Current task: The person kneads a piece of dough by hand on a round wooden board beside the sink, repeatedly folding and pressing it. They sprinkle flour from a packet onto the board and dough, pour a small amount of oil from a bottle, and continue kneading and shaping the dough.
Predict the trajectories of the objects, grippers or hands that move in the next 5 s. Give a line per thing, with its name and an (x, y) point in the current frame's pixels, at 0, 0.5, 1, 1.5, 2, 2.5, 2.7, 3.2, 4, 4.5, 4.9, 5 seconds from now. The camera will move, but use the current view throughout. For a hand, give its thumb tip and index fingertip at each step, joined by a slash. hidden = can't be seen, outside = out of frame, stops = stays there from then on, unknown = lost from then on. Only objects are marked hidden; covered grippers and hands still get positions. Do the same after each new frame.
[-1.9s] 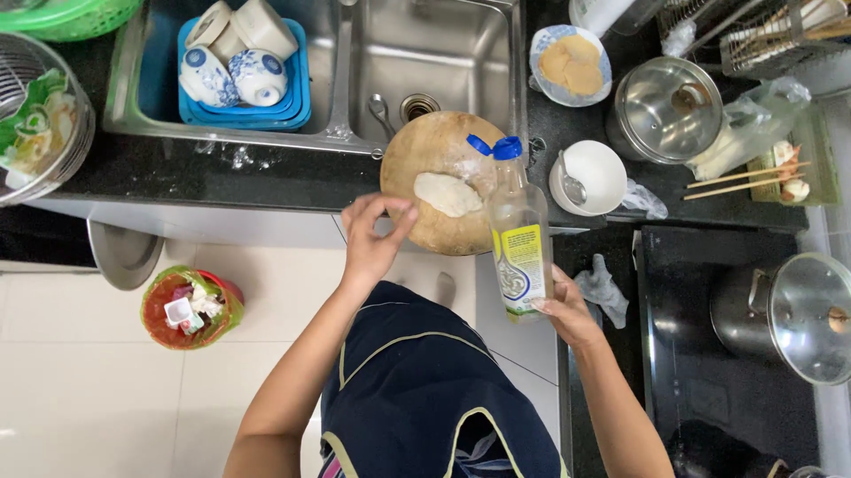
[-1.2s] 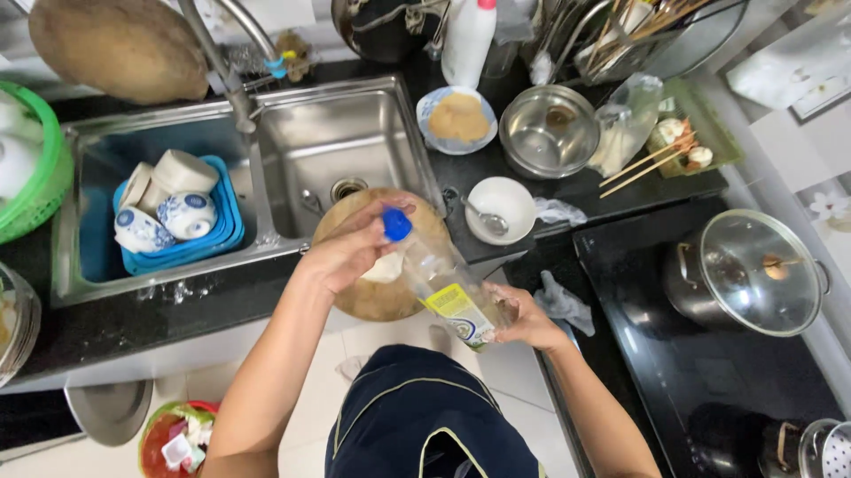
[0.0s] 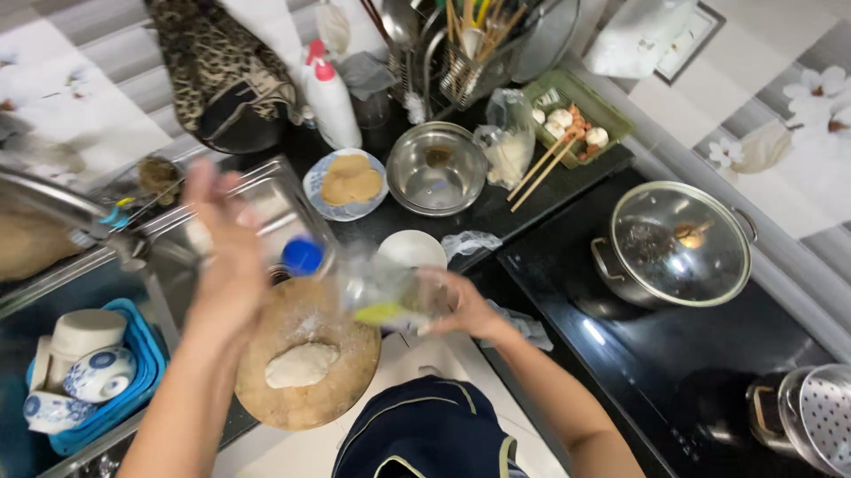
clear oil bottle with blue cap and yellow label: (375, 289) (518, 185) (508, 171) stops
piece of white dough: (302, 365) (302, 365) (302, 365) (268, 351) (284, 352) (280, 356) (273, 359) (269, 359) (292, 361) (296, 344) (283, 364) (283, 368)
left hand: (258, 213)/(212, 169) (236, 333)/(241, 331) (232, 402)/(221, 399) (275, 405)/(236, 399) (280, 403)/(229, 401) (285, 402)/(224, 403) (286, 403)/(224, 404) (285, 404)/(223, 405) stops
right hand: (428, 334)/(417, 277) (490, 230)/(507, 206) (489, 221)/(526, 195) (312, 342)/(293, 335) (324, 350)/(305, 333) (309, 396)/(283, 377) (306, 387)/(278, 373) (290, 366)/(274, 341) (305, 398)/(284, 386) (322, 349)/(301, 329) (307, 378)/(283, 362) (309, 351)/(290, 332)

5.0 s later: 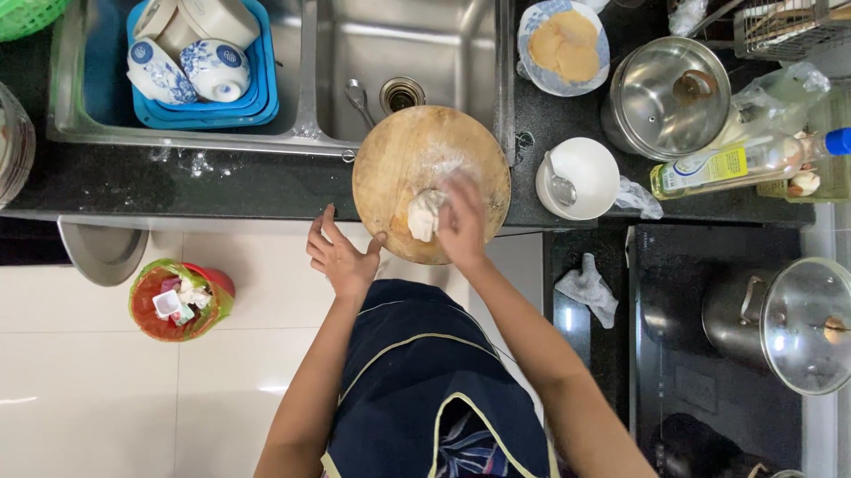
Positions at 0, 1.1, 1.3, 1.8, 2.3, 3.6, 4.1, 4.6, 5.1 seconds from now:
piece of white dough: (427, 214) (440, 197) (441, 182) (444, 184) (435, 184) (418, 196) (424, 210) (444, 192) (438, 197)
right hand: (441, 210)/(438, 181) (416, 227)/(418, 187) (424, 199)/(415, 163) (423, 215)/(419, 188) (436, 169)/(458, 132) (413, 208)/(414, 194) (406, 238)/(398, 202) (457, 168)/(458, 159) (436, 208)/(438, 170)

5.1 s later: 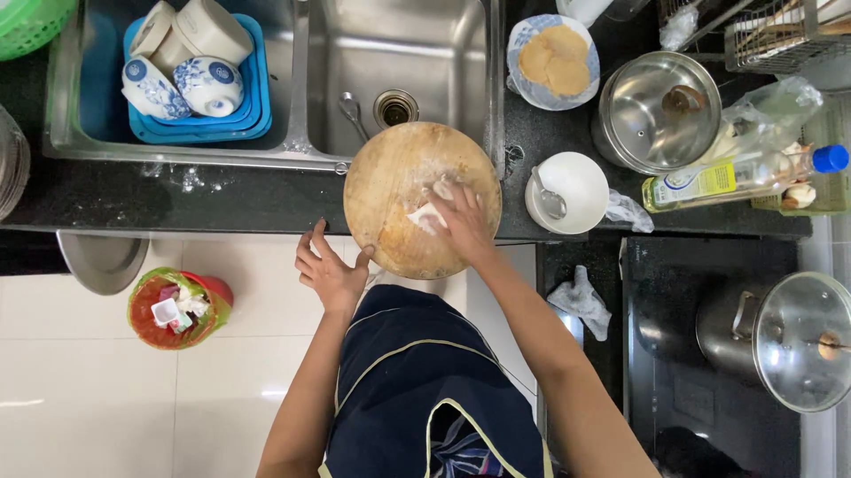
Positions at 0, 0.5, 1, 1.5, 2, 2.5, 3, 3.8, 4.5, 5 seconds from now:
piece of white dough: (431, 212) (429, 212) (414, 227) (410, 229) (413, 229) (406, 233) (397, 223) (421, 220) (410, 207) (411, 186)
left hand: (374, 252)/(321, 221) (377, 252)/(324, 221) (378, 250)/(322, 220) (379, 251)/(323, 221) (378, 253)/(345, 213) (379, 258)/(355, 219) stops
right hand: (429, 224)/(431, 186) (450, 196)/(448, 170) (441, 221)/(446, 194) (428, 240)/(436, 219) (455, 248)/(457, 225) (429, 242)/(427, 228) (386, 237)/(386, 203) (433, 204)/(433, 183) (394, 235)/(403, 199) (411, 204)/(428, 168)

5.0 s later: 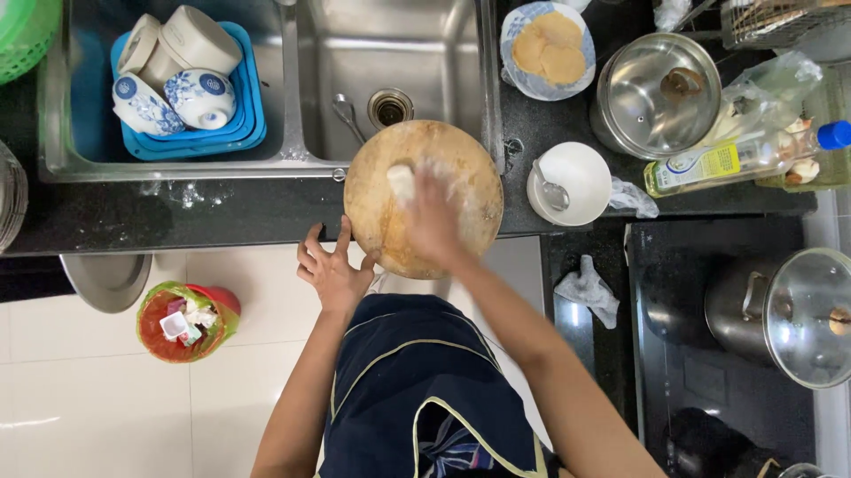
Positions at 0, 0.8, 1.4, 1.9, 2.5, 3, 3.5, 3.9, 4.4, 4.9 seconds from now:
piece of white dough: (406, 186) (400, 193) (411, 222) (422, 214) (417, 196) (404, 202) (401, 211) (425, 182) (415, 186) (437, 211)
left hand: (376, 258)/(349, 222) (376, 257)/(347, 221) (379, 255)/(348, 223) (377, 255)/(348, 223) (376, 254)/(343, 221) (376, 255)/(335, 218) (373, 258)/(347, 215) (417, 263)/(405, 225) (417, 280)/(408, 248) (414, 274)/(409, 247)
right hand: (407, 205)/(421, 167) (407, 223)/(389, 196) (439, 208)/(444, 177) (405, 226)/(417, 194) (399, 213)/(408, 179) (391, 233)/(393, 206) (391, 235)/(387, 205) (413, 198)/(415, 167) (400, 208)/(397, 173) (446, 217)/(444, 192)

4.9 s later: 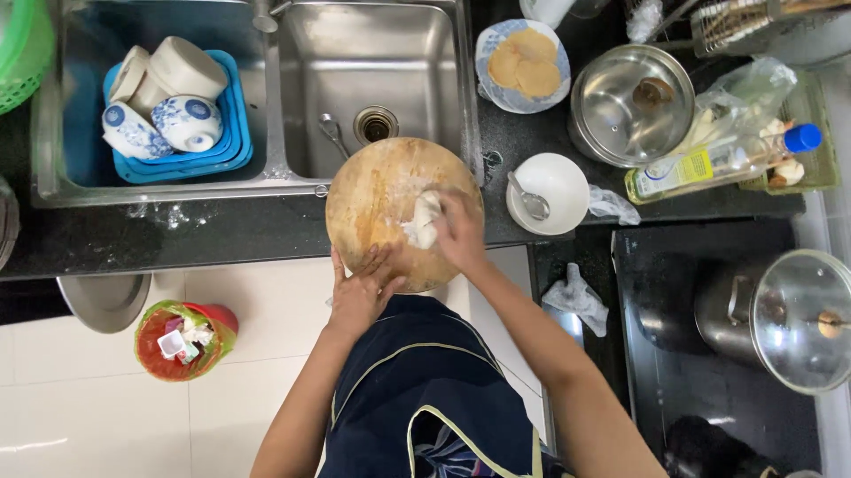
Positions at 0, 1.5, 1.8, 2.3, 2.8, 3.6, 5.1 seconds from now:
piece of white dough: (424, 219) (441, 219) (438, 199) (389, 232) (409, 214) (402, 207) (411, 220)
left hand: (403, 282)/(397, 256) (385, 263)/(366, 225) (383, 265)/(363, 227) (382, 264)/(357, 226) (382, 264)/(360, 225) stops
right hand: (433, 225)/(430, 200) (441, 225)/(445, 202) (445, 246)/(443, 226) (393, 241)/(388, 215) (416, 243)/(406, 216) (420, 225)/(413, 203) (407, 230)/(402, 205)

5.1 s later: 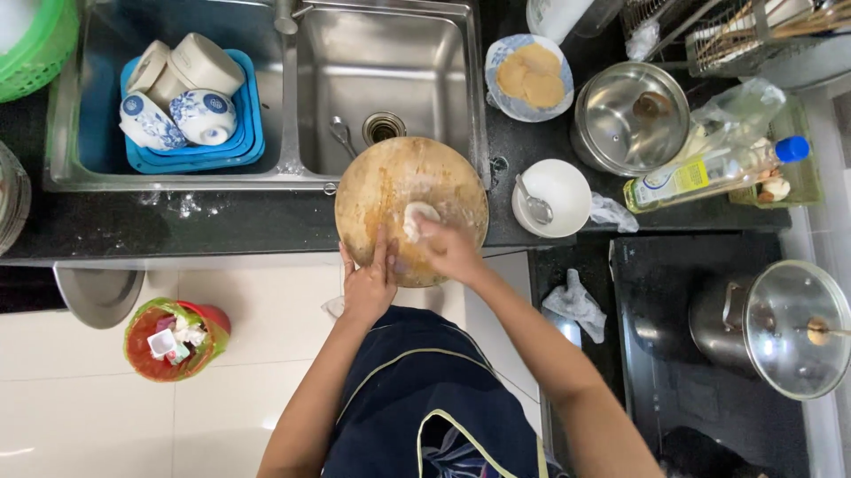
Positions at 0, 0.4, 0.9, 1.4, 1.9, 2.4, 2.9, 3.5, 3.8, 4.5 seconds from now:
piece of white dough: (422, 220) (421, 231) (421, 216) (435, 199) (405, 224) (419, 225) (432, 212) (412, 215) (441, 199) (416, 228)
right hand: (417, 231)/(414, 205) (413, 230)/(406, 215) (436, 199)/(438, 190) (442, 223)/(428, 191) (400, 233)/(395, 216) (439, 228)/(434, 212) (437, 223)/(427, 197) (412, 233)/(408, 206) (437, 223)/(430, 190) (412, 233)/(411, 202)

